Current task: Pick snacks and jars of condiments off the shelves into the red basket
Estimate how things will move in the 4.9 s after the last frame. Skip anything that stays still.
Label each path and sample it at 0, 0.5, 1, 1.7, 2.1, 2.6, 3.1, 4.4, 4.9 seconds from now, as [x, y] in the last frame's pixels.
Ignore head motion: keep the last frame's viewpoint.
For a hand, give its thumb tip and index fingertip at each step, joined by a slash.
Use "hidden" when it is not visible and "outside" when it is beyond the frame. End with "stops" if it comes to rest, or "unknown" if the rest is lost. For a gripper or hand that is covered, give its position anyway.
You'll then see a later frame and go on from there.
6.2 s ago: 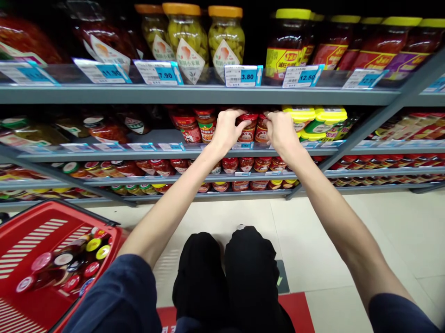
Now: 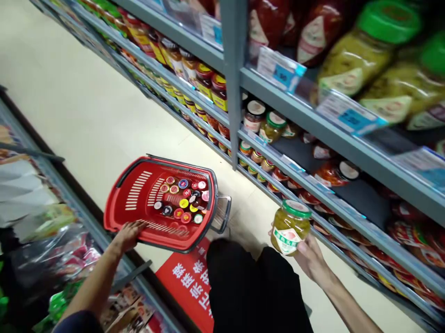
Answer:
red shopping basket: [163, 205] [147, 205] [144, 207] [125, 216] stops
green-lidded jar of pickled peppers: [290, 228] [245, 191] [269, 230] [272, 191] [289, 158] [288, 152] [289, 147] [290, 143] [290, 143]
left hand: [131, 245]/[147, 228] [115, 236]/[135, 223] [143, 199]/[147, 189] [269, 197]/[271, 166] [287, 169]/[294, 135] [281, 144]/[285, 143] [253, 142]/[256, 142] [248, 130]/[251, 132] [250, 131]/[251, 136]
right hand: [297, 242]/[280, 225] [245, 203]/[243, 192] [268, 236]/[271, 219] [259, 199]/[283, 174] [279, 165]/[308, 137] unknown

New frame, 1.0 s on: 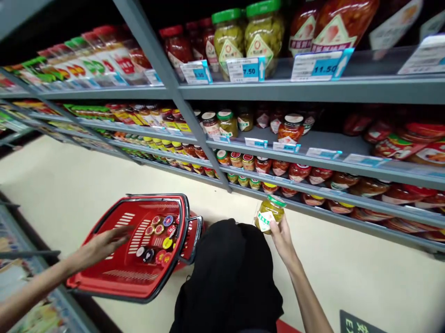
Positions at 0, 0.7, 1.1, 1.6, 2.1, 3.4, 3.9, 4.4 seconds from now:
red shopping basket: [133, 247] [113, 249] stops
green-lidded jar of pickled peppers: [270, 214] [233, 151] [237, 124] [242, 127] [244, 128] [244, 124] stops
left hand: [132, 238]/[138, 230] [233, 158]/[230, 139] [238, 130]/[237, 111] [235, 126]/[239, 125] [215, 137]/[219, 137] [212, 135]/[216, 136] [214, 134]/[217, 139] [220, 135]/[224, 140]
right hand: [270, 219]/[270, 205] [230, 168]/[239, 138] [234, 134]/[246, 106] unknown

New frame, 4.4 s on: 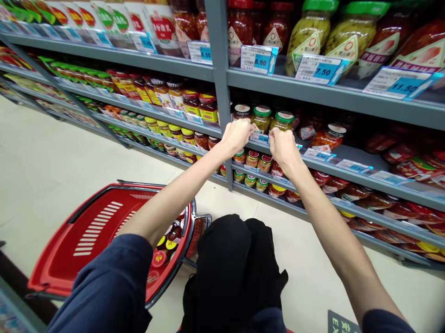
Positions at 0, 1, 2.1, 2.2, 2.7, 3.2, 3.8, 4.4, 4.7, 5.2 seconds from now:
red-lidded jar of orange sauce: hidden hidden hidden hidden hidden [137, 241] [242, 199] [278, 205] [278, 203] [285, 235]
left hand: [251, 131]/[252, 137] [261, 119]/[268, 111] [170, 203]/[171, 195] [162, 226]/[162, 223] unknown
right hand: [270, 134]/[267, 136] [280, 121]/[283, 114] [273, 190]/[268, 187] [261, 213]/[256, 211] [254, 238]/[248, 236] [256, 229]/[252, 228] [238, 228]/[253, 191] [298, 203]/[266, 193] [302, 204]/[272, 193] [303, 234]/[286, 219]

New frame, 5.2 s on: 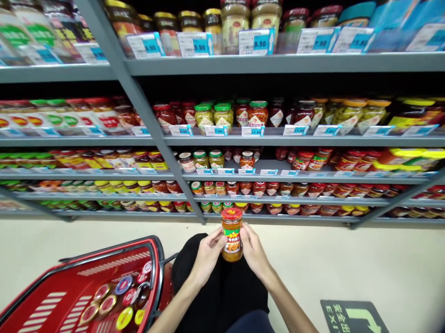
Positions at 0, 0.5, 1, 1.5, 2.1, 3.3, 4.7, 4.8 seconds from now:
red-lidded jar of orange sauce: [232, 234] [257, 237] [267, 217] [274, 223] [275, 232] [344, 192] [347, 161] [347, 160]
left hand: [228, 234]/[229, 223] [253, 236]/[252, 226] [264, 222]/[264, 212] [274, 228]/[275, 218] [276, 234]/[275, 225] [340, 203]/[332, 192] [344, 166]/[336, 155] [347, 164]/[337, 154]
right hand: [240, 227]/[231, 222] [263, 237]/[256, 227] [276, 216]/[268, 211] [280, 229]/[279, 218] [281, 238]/[281, 225] [347, 197]/[348, 183] [343, 166]/[351, 147] [343, 164]/[345, 147]

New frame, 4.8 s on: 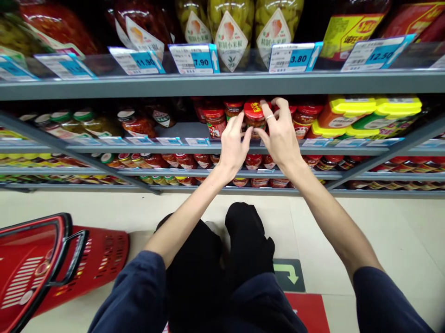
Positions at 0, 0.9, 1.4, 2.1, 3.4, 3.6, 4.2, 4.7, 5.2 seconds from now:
red-lidded jar of orange sauce: [254, 120] [233, 117] stops
blue and white price tag: hidden [238, 144] [237, 141] [238, 133] [238, 133] [240, 133] [242, 134] [241, 135] [237, 140]
left hand: [255, 127]/[250, 110] [222, 140]/[224, 137] [229, 141]/[229, 142] [229, 128]/[230, 133] [230, 137]/[228, 141] [230, 137]/[229, 141] [228, 136]/[226, 139] [228, 137]/[226, 139] [230, 139]/[230, 141]
right hand: [252, 127]/[258, 96] [256, 145]/[254, 138] [245, 141]/[243, 140] [247, 129]/[243, 129] [249, 135]/[247, 132] [249, 135]/[248, 132] [253, 136]/[255, 131] [251, 137]/[252, 134] [247, 138]/[247, 136]

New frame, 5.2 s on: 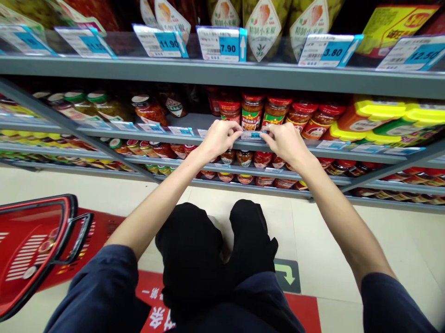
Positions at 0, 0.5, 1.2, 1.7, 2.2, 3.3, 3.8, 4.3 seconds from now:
left hand: [244, 134]/[243, 136] [248, 133]/[247, 137] [246, 133]/[246, 137] [249, 120]/[249, 103] [262, 103]/[263, 105] [76, 240]/[58, 252] unknown
right hand: [262, 134]/[261, 133] [269, 134]/[268, 133] [271, 136]/[270, 135] [277, 126]/[277, 113] [276, 110]/[276, 100] [237, 224]/[240, 222] unknown

